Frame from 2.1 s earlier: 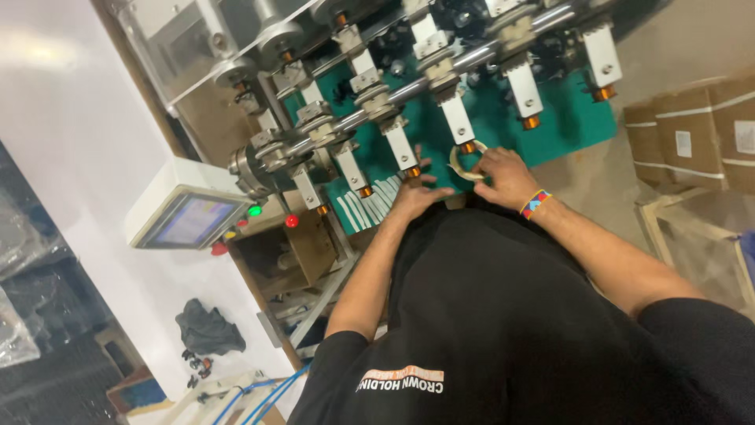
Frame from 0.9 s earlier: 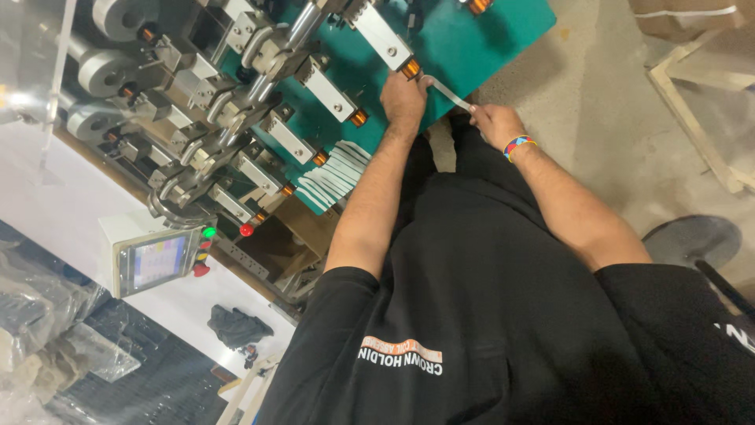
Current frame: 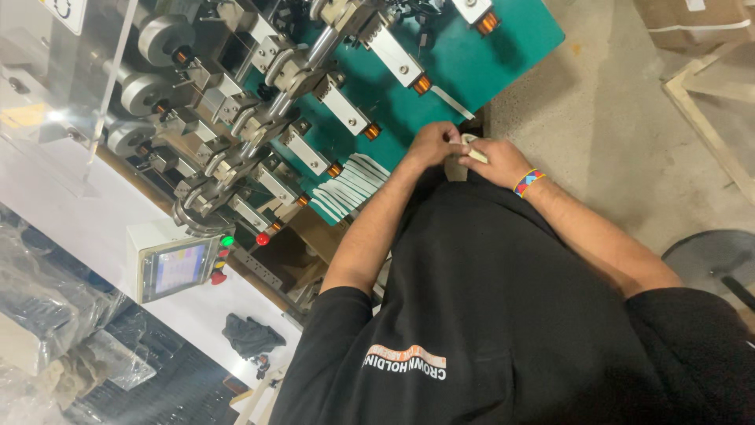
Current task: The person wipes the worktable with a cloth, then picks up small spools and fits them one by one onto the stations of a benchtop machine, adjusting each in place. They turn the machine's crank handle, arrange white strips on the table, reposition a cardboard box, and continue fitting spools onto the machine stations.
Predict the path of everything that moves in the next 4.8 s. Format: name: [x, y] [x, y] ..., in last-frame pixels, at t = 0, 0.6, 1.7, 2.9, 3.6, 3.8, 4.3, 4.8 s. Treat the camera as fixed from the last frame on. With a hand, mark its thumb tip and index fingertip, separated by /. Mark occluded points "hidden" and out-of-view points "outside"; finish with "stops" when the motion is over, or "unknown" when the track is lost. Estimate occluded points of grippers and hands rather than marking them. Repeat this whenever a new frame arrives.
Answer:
roll of masking tape: [474, 151] [466, 141] [465, 154] [454, 145] [465, 145] [460, 145] [373, 118] [308, 128]
white tape strip: hidden hidden hidden hidden [427, 133] [419, 129] [411, 126] [411, 126]
left hand: [472, 145]/[458, 134] [443, 102]/[403, 77] [455, 148]/[438, 142] [422, 104]/[402, 93] [405, 99]/[404, 105] [410, 108]/[399, 104] [396, 188]/[393, 186] [381, 232]/[379, 230]
right hand: [459, 155]/[464, 147] [452, 134]/[462, 142] [447, 163]/[449, 156] [440, 141]/[454, 156] [440, 139]/[444, 155] [438, 147]/[454, 154] [365, 156]/[343, 144] outside

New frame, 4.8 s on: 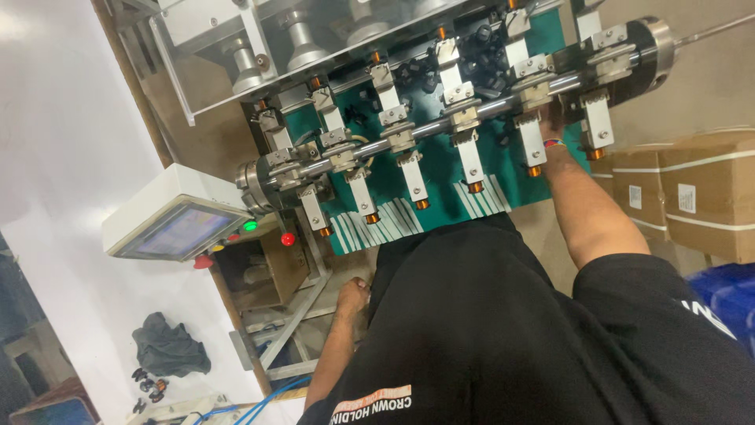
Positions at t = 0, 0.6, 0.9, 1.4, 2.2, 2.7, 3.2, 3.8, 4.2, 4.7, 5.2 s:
black-handled scissors: hidden hidden [524, 165] [724, 16] [691, 6] [570, 51] [492, 73] [433, 105] [439, 136] [468, 181] [433, 141]
left hand: [369, 282]/[366, 279] [425, 254]/[421, 254] [432, 252]/[427, 251] [430, 244]/[425, 241] [421, 252]/[418, 251] [412, 246]/[410, 242] [401, 244]/[399, 245] [391, 77]/[376, 92] [378, 65]/[373, 65] [392, 91]/[389, 91] [357, 93]/[351, 98]
right hand: [518, 96]/[528, 73] [503, 125]/[507, 101] [536, 174]/[525, 156] [737, 71]/outside [694, 40]/outside [597, 60]/[591, 20] [517, 90]/[511, 50] [449, 124]/[442, 79] [465, 154]/[450, 119] [488, 197]/[476, 163] [454, 171]/[444, 120]

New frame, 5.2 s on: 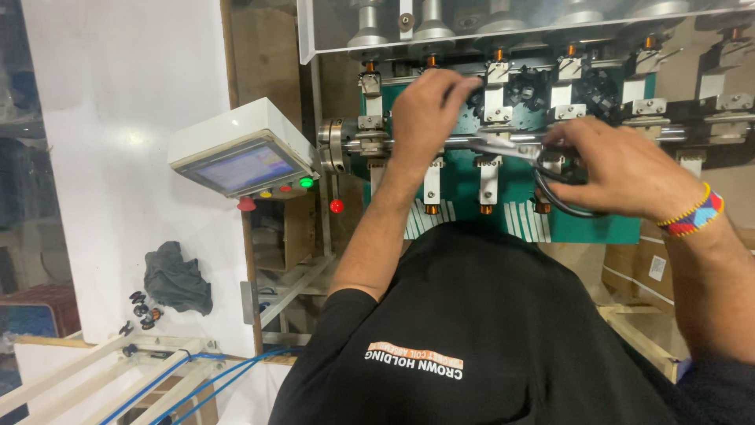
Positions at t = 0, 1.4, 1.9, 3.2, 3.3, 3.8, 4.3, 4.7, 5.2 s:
black-handled scissors: [533, 155] [402, 140] [547, 239] hidden hidden hidden hidden hidden hidden
copper wire spool: [674, 210] [674, 210] [674, 210] [674, 210] [674, 210] [674, 207] [602, 290] [507, 272] [473, 237]
left hand: [470, 87]/[459, 91] [362, 81]/[356, 84] [401, 90]/[393, 91] [651, 184]/[670, 175] [625, 196]/[644, 185] [604, 273]/[596, 265] [569, 288]/[583, 264] [494, 268]/[496, 242] [463, 232]/[460, 207]
right hand: [547, 189]/[551, 138] [422, 160]/[424, 126] [543, 248]/[550, 230] [611, 236]/[611, 226] [613, 230]/[612, 220] [634, 193]/[606, 194] [569, 249]/[559, 272] [527, 251]/[510, 224] [484, 295]/[476, 302]

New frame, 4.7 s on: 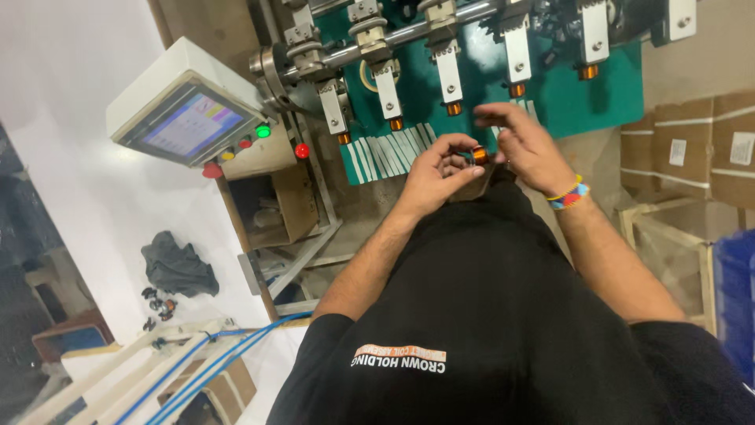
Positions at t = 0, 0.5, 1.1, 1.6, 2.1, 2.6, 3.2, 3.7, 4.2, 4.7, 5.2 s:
copper wire spool: [477, 156] [433, 127] [510, 137] [550, 123] [549, 125] [496, 158] [493, 147] [461, 149] [431, 166] [413, 169] [447, 168]
white tape strip: [533, 112] [533, 112] [533, 112] [533, 112] [533, 112] [526, 120] [494, 149] [472, 170] [447, 163] [423, 162] hidden
left hand: [478, 172]/[475, 143] [437, 141]/[429, 114] [498, 146]/[494, 125] [522, 136]/[519, 115] [512, 137]/[518, 122] [484, 171]/[473, 152] [479, 162]/[467, 118] [458, 168]/[457, 142] [421, 165]/[437, 154] [422, 182]/[409, 135] [455, 169]/[445, 144]
right hand: [503, 135]/[485, 116] [472, 203]/[467, 214] [524, 180]/[517, 179] [548, 164]/[550, 165] [542, 171]/[537, 179] [520, 105]/[514, 94] [498, 150]/[492, 131] [480, 187]/[477, 190] [448, 157]/[446, 152] [429, 164]/[428, 152] [457, 180]/[450, 162]

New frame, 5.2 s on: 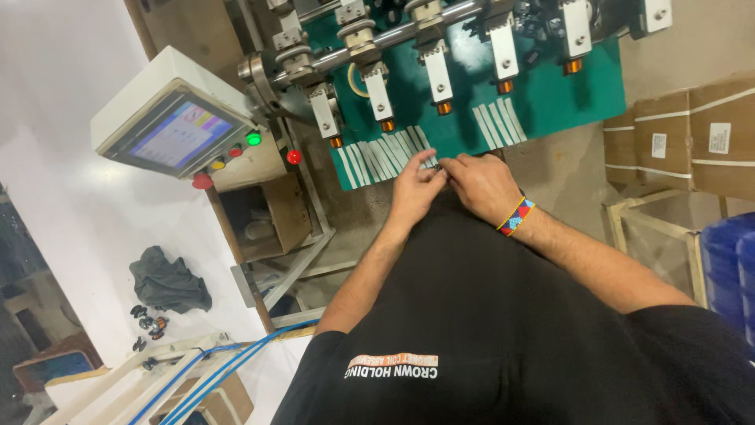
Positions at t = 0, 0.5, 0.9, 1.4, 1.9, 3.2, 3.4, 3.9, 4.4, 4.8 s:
copper wire spool: [439, 169] [567, 90] [566, 78] stops
copper wire spool: [572, 66] [572, 66] [572, 66] [568, 65] [509, 156] [473, 129] [470, 152] [495, 133] [460, 134] [445, 147]
white tape strip: [516, 119] [516, 119] [516, 119] [516, 119] [516, 119] [516, 119] [511, 119] [501, 132] [472, 149] [458, 149]
left hand: [447, 170]/[436, 146] [545, 78]/[587, 37] [521, 80]/[513, 77] [541, 97]/[543, 107] [495, 172]/[499, 144] [467, 146]/[455, 125] [463, 167]/[451, 148] [486, 151]/[470, 117] [453, 147]/[451, 125] [433, 153]/[443, 139]
right hand: [449, 181]/[442, 163] [558, 93]/[557, 82] [544, 128]/[542, 117] [544, 74]/[522, 86] [499, 141]/[514, 169] [503, 138]/[503, 118] [501, 108]/[500, 97] [497, 145]/[489, 127] [490, 168]/[489, 165] [468, 145]/[470, 138]

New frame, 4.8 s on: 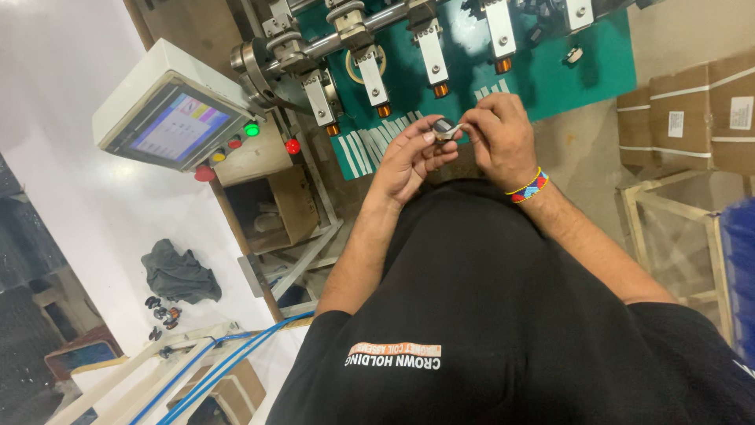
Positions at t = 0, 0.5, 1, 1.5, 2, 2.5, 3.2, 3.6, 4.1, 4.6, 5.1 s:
copper wire spool: [442, 129] [466, 126] [522, 115] [538, 126] [527, 67] [534, 63] stops
copper wire spool: [504, 65] [504, 65] [504, 65] [504, 65] [504, 65] [504, 65] [462, 132] [457, 126] [488, 110] [468, 136] [468, 129]
white tape strip: [454, 130] [482, 121] [539, 109] hidden hidden hidden hidden hidden hidden hidden hidden
left hand: [431, 136]/[442, 122] [447, 130]/[456, 116] [513, 135]/[507, 85] [540, 123]/[519, 111] [512, 17]/[507, 16] [463, 94]/[459, 101] [457, 150]/[463, 119] [448, 131]/[454, 112] [484, 126]/[473, 107] [468, 150]/[451, 133] [468, 146]/[456, 123]
right hand: [466, 126]/[467, 119] [484, 121]/[485, 111] [538, 108]/[532, 93] [550, 137]/[541, 118] [528, 94]/[527, 78] [507, 69]/[490, 69] [465, 109]/[480, 147] [484, 131]/[482, 141] [496, 141]/[498, 154] [493, 89]/[490, 83] [504, 86]/[501, 69]

